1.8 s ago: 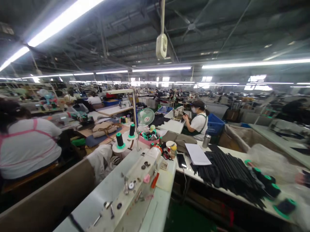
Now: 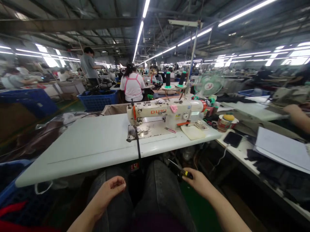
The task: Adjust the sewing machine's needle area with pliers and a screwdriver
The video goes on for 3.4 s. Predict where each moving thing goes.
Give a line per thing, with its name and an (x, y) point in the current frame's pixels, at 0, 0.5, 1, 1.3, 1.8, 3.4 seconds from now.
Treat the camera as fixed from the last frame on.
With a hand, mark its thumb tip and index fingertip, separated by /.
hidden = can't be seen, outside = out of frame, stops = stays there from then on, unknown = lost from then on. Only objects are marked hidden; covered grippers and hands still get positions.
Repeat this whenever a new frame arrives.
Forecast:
yellow and black needle-nose pliers: (184, 173) (176, 143) (171, 140) (167, 138) (164, 134) (165, 135)
left hand: (127, 183)/(125, 185) (128, 158)/(127, 160) (117, 137)/(116, 138) (117, 137)/(117, 137) (117, 137)/(117, 138) (117, 136)/(116, 135)
right hand: (184, 176)/(181, 171) (179, 144)/(175, 139) (174, 141)/(169, 135) (166, 139)/(166, 135) (161, 134)/(163, 130) (207, 105)/(210, 108)

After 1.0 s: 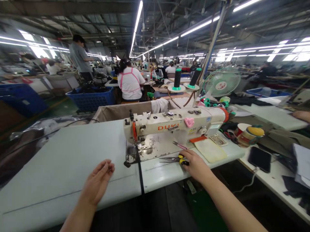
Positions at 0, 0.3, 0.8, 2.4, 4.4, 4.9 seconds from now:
yellow and black needle-nose pliers: (181, 160) (173, 158) (164, 153) (167, 155) stops
left hand: (109, 164)/(109, 161) (109, 164)/(109, 161) (109, 167)/(110, 165) (110, 164)/(109, 159) (110, 159)/(112, 154) (110, 159)/(112, 154)
right hand: (187, 163)/(178, 154) (175, 160)/(175, 153) (169, 153)/(171, 147) (228, 115)/(229, 117) unknown

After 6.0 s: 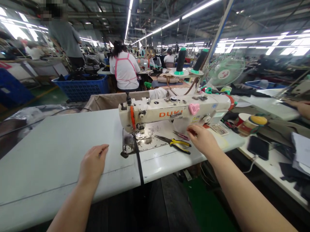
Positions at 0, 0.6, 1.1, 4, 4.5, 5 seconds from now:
long black screwdriver: hidden hidden hidden hidden (277, 169) (208, 152)
thin sewing machine needle: hidden (152, 149) (162, 145) hidden hidden hidden
left hand: (107, 148)/(108, 147) (145, 153)/(145, 150) (156, 156)/(155, 152) unknown
right hand: (189, 133)/(186, 132) (161, 150)/(159, 144) (170, 138)/(169, 141) unknown

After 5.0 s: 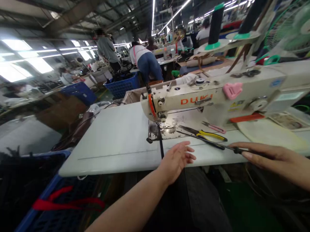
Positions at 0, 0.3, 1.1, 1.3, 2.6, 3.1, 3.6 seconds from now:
long black screwdriver: (274, 153) (211, 137) (196, 126) (196, 126) (194, 128) (190, 127) (182, 126)
left hand: (185, 144)/(190, 144) (176, 127)/(179, 131) (166, 120)/(171, 122) (166, 119)/(171, 122) (168, 117)/(171, 122) (170, 119)/(171, 122) (170, 120)/(171, 122)

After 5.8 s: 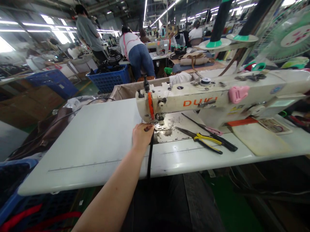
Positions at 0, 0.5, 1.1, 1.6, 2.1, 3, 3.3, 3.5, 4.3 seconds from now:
yellow and black needle-nose pliers: (200, 138) (200, 138) (200, 138) (196, 136) (184, 147) (189, 140) stops
long black screwdriver: (213, 135) (213, 135) (213, 135) (213, 135) (213, 135) (205, 127) (210, 130) (210, 130) (192, 133)
pink thread snips: (211, 130) (211, 130) (211, 130) (211, 130) (211, 130) hidden hidden hidden (195, 126)
left hand: (152, 127)/(153, 127) (150, 126)/(151, 127) (143, 127)/(148, 127) (147, 131)/(149, 126) stops

